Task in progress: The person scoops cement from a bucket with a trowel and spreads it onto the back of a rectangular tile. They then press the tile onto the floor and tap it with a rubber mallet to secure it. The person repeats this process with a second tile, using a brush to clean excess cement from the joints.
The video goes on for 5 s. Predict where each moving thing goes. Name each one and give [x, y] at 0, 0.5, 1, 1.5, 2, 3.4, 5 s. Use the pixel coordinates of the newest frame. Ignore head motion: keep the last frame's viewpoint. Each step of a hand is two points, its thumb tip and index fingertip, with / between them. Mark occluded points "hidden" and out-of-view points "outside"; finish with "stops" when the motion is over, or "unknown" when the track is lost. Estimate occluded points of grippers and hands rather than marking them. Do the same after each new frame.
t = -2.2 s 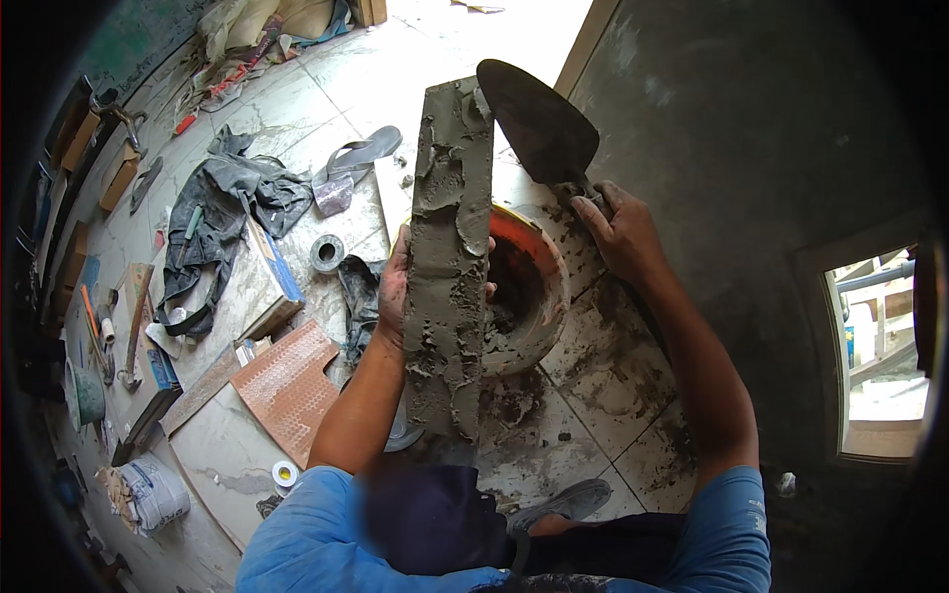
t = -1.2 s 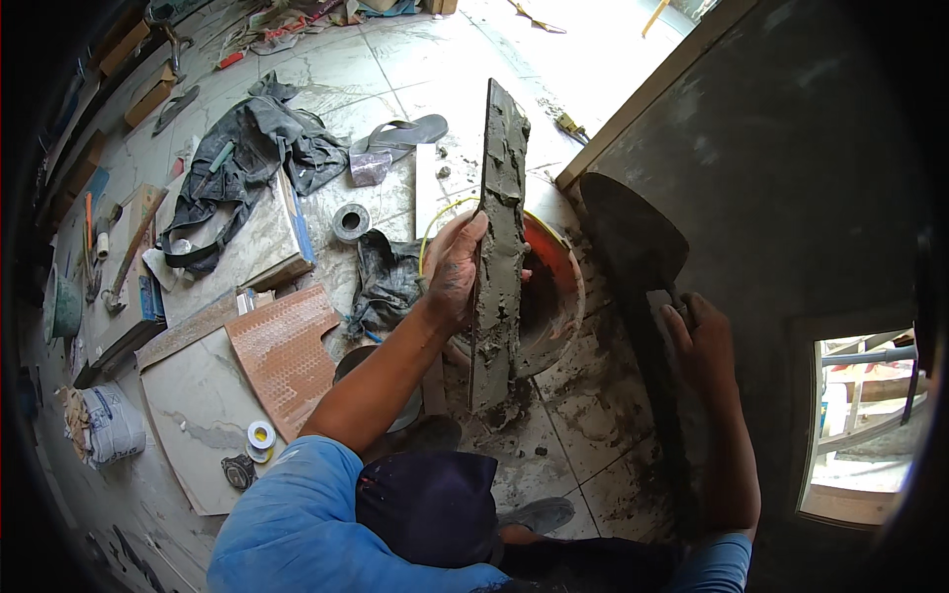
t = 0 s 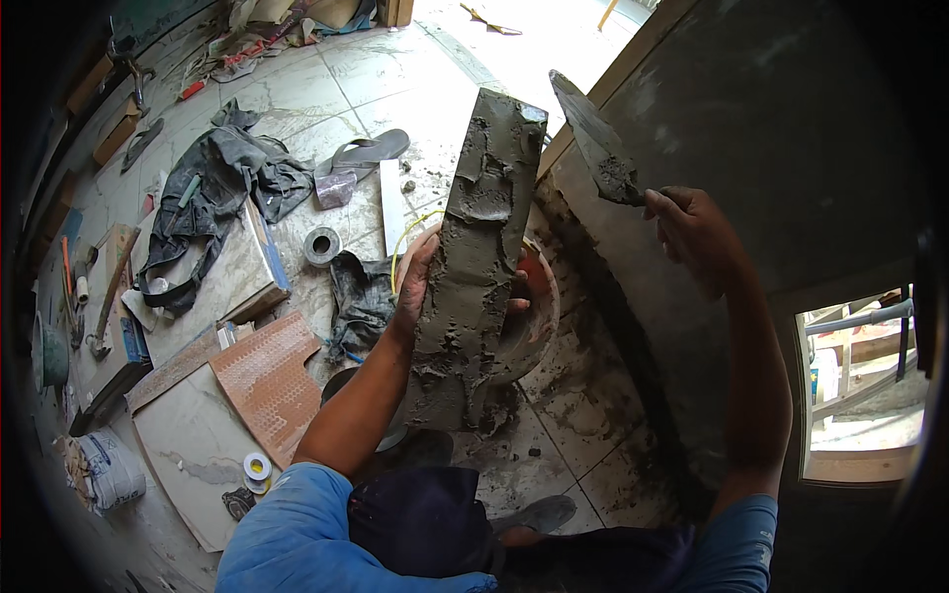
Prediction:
narrow white tile strip: [474, 259] [480, 264] [472, 272] [452, 264] [425, 242] [688, 216] [612, 358]
trowel with wooden handle: [608, 163] [604, 212] [559, 303] [532, 388] [516, 407] [496, 352] [496, 352]
left hand: [438, 234]/[494, 228] [428, 238]/[468, 227] [433, 239]/[465, 219] [409, 212]/[480, 212] [366, 193]/[423, 172] [725, 91]/[750, 121] [631, 360]/[589, 345]
right hand: [651, 194]/[655, 221] [656, 223]/[662, 254] [620, 312]/[630, 328] [595, 403]/[602, 391] [566, 444]/[574, 434] [696, 406]/[694, 377] [647, 427]/[650, 426]

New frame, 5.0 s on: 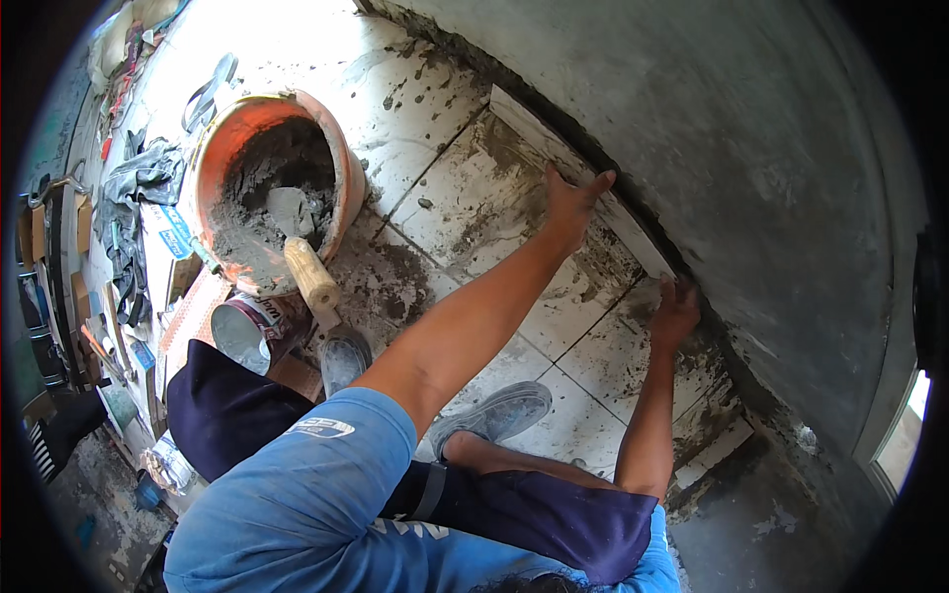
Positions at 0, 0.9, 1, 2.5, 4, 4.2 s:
left hand: [609, 175]/[554, 161] [524, 114]/[485, 89] [528, 114]/[487, 88] [604, 187]/[550, 130] [386, 424]/[403, 393] [187, 335]/[180, 314]
right hand: [666, 279]/[674, 276] [656, 279]/[666, 278] [659, 276]/[669, 276] [659, 255]/[671, 267] [564, 258]/[578, 245] [551, 262]/[565, 246]

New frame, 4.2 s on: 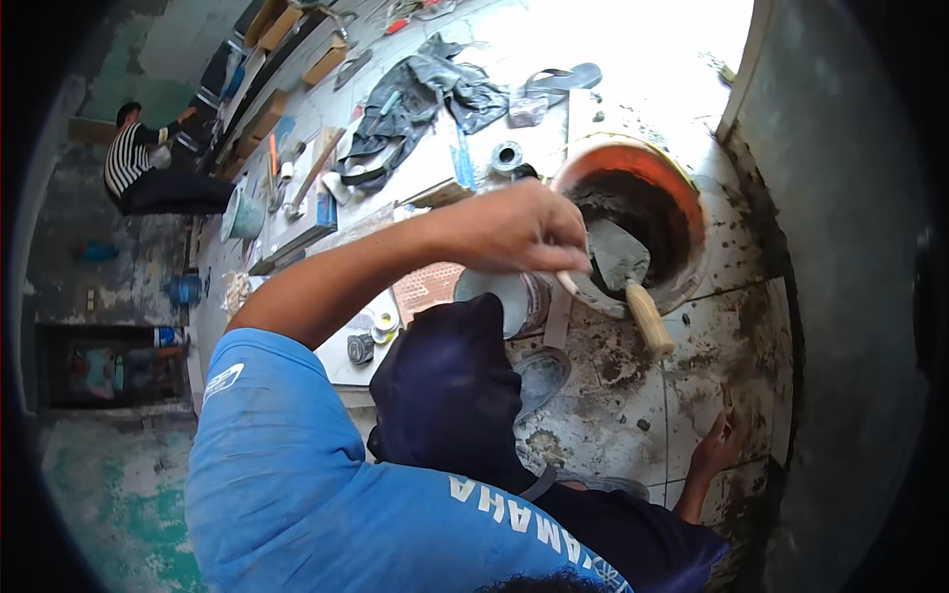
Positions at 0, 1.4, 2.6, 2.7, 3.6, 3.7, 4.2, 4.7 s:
notched tile with brown textured back: [426, 289] [432, 275] [767, 244] [747, 302] [696, 350] [697, 351] [695, 334] [695, 319]
left hand: [567, 286]/[566, 263] [393, 251]/[393, 251] [844, 84]/[808, 42] [865, 177]/[831, 152] [566, 386]/[584, 335] [569, 384]/[583, 346] [586, 359]/[589, 346] [591, 340]/[595, 325]
right hand: [724, 417]/[734, 413] [749, 388]/[760, 372] [863, 266]/[829, 295] [814, 314]/[776, 339] [763, 361]/[749, 356] [767, 355]/[757, 350] [768, 333]/[768, 330] [748, 322]/[754, 340]

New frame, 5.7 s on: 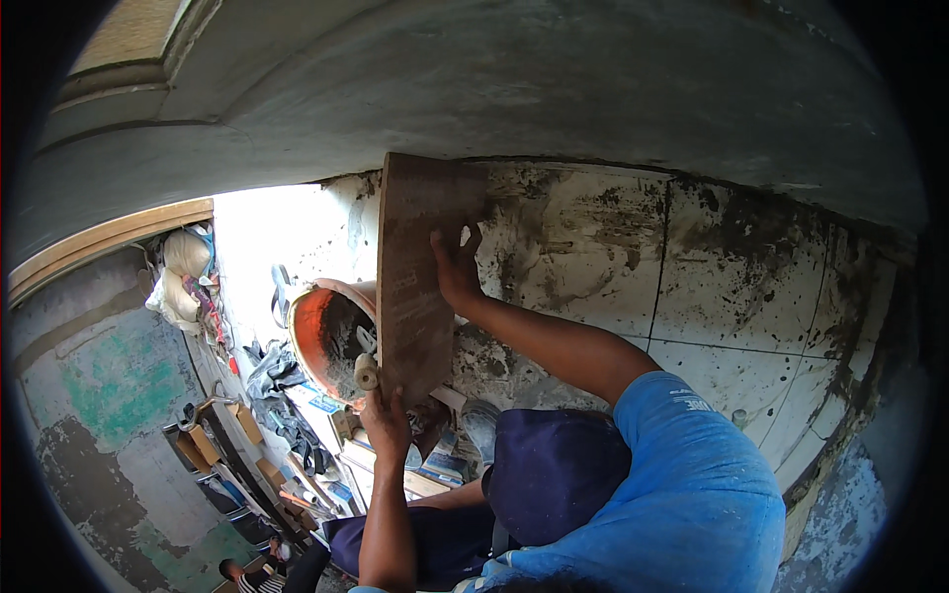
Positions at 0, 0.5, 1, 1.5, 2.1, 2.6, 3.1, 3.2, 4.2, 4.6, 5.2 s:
notched tile with brown textured back: [417, 277] [419, 275] [419, 276] [421, 273] [430, 275] [433, 274] [441, 285] [470, 300] [576, 300] [565, 300] [568, 300]
left hand: [396, 390]/[384, 385] [397, 387]/[385, 382] [397, 390]/[382, 378] [396, 393]/[380, 372] [411, 397]/[399, 394] [416, 396]/[406, 391] [431, 403]/[420, 402] [458, 425]/[446, 424] [432, 157]/[484, 156] unknown
right hand: [434, 234]/[467, 227] [437, 236]/[471, 220] [563, 178]/[588, 172] [568, 173]/[588, 162] [572, 173]/[587, 158] [541, 197]/[555, 189] [468, 251]/[466, 263] [495, 266]/[490, 277] [608, 260]/[585, 267] [607, 256]/[576, 268] [605, 251]/[574, 268]

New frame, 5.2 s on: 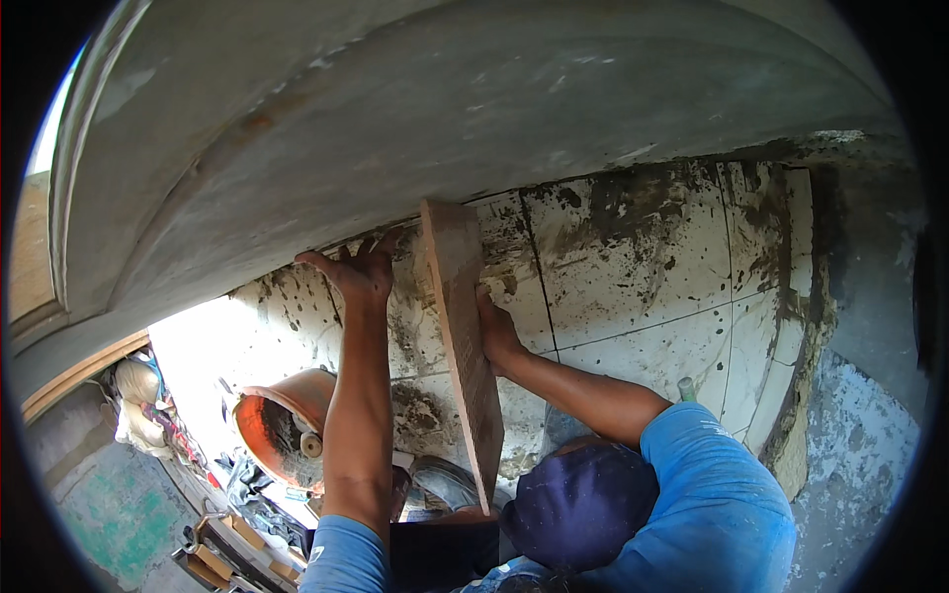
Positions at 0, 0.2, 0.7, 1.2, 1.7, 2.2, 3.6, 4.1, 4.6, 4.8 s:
notched tile with brown textured back: [464, 341] [463, 342] [460, 345] [473, 334] [410, 357] [378, 357] [336, 372] [334, 372] [405, 356] [424, 367]

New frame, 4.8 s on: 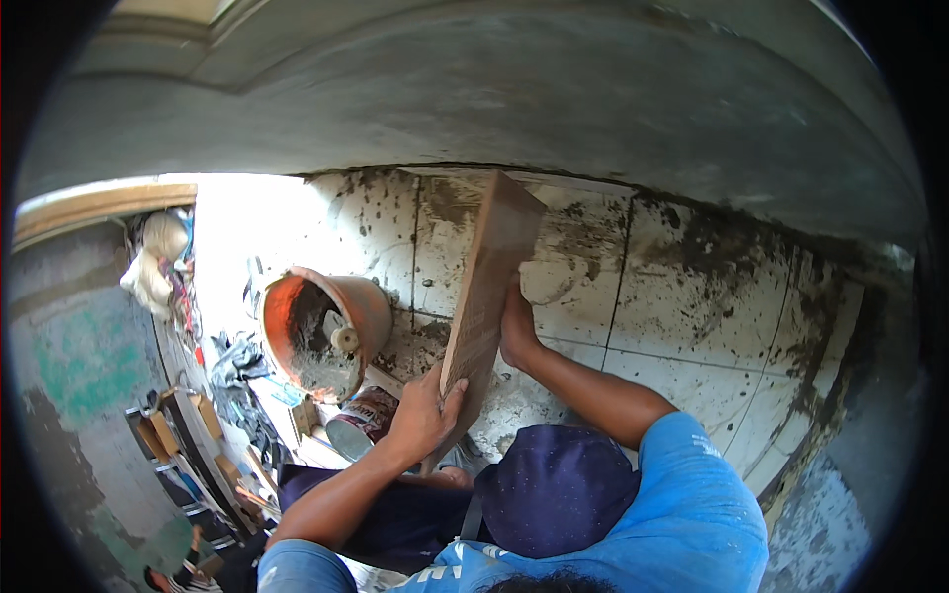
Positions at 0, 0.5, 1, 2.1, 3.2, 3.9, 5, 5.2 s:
notched tile with brown textured back: [483, 311] [448, 316] [247, 526] [261, 486] [261, 486] hidden hidden hidden
rubber mallet with green handle: hidden hidden hidden hidden hidden [622, 318] [582, 218] [573, 218]
left hand: [457, 381]/[448, 368] [296, 451]/[294, 420] [278, 548]/[283, 535] [309, 460]/[314, 454] [228, 387]/[219, 366] [470, 170]/[482, 172] [477, 165]/[503, 164] [472, 165]/[492, 168]
right hand: [513, 275]/[486, 282] [445, 389]/[437, 363] [431, 353]/[440, 325] [698, 428]/[710, 417] [712, 463]/[706, 463] [650, 350]/[647, 315] [607, 240]/[593, 210] [597, 240]/[583, 208]

